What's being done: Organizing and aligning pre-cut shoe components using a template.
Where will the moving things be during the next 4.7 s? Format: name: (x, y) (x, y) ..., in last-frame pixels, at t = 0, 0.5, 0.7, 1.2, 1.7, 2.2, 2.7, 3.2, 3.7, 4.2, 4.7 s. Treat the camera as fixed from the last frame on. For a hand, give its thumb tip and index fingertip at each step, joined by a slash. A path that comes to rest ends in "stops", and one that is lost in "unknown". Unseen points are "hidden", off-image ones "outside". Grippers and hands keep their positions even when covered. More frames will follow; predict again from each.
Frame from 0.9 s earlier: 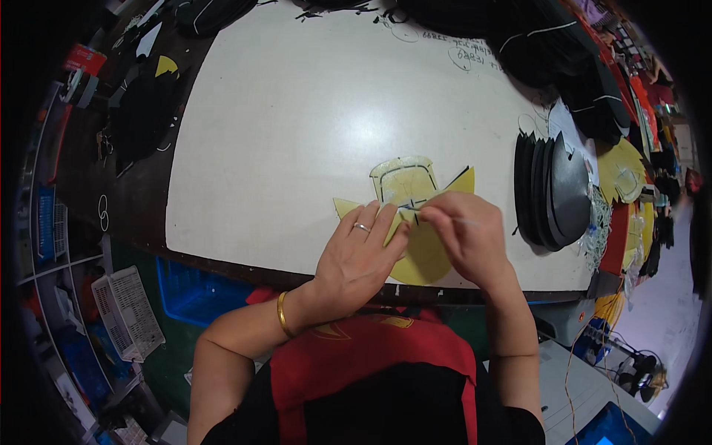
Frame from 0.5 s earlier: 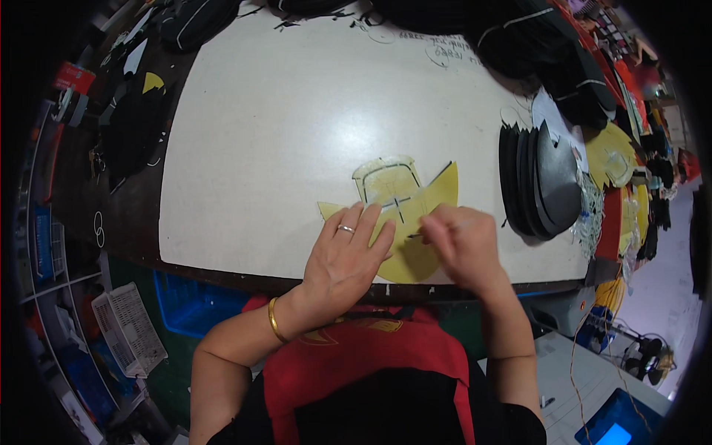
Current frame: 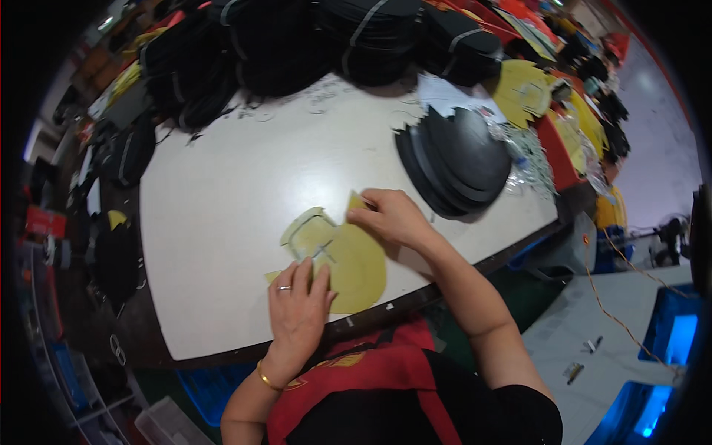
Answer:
yellow shoe template: (337, 263) (311, 260) (292, 267) (499, 123) (322, 196) (315, 229) stops
single black shoe piece: hidden (352, 282) (357, 287) (464, 157) stops
bundle of black shoe pieces: (128, 152) (128, 152) (128, 152) (128, 152) (140, 140) (85, 146) (241, 212) (239, 184) (254, 166) (260, 157) (208, 148)
white tie band: (125, 154) (125, 154) (125, 154) (125, 154) (114, 151) (102, 149) (253, 202) (278, 184) (303, 168) (282, 147) hidden
thin marking pen: (367, 204) (376, 199) (376, 211) (385, 211) (393, 211) (381, 197) hidden hidden hidden hidden hidden
left hand: (325, 295)/(322, 266) (368, 316)/(366, 297) (363, 314)/(362, 307) (255, 268)/(251, 265) (148, 170)/(135, 135) (82, 189)/(63, 166) (267, 257)/(248, 224) (256, 207)/(213, 166) (299, 170)/(278, 127) (298, 187)/(297, 146) (198, 172)/(195, 159)
right hand: (354, 213)/(363, 213) (364, 204)/(371, 198) (358, 219)/(354, 213) (529, 144)/(529, 138) (376, 206)/(387, 202) (369, 204)/(376, 183) (282, 245)/(273, 212) (268, 200)/(280, 181) (301, 180)/(315, 163) (318, 164)/(319, 167) (343, 112)/(350, 100)

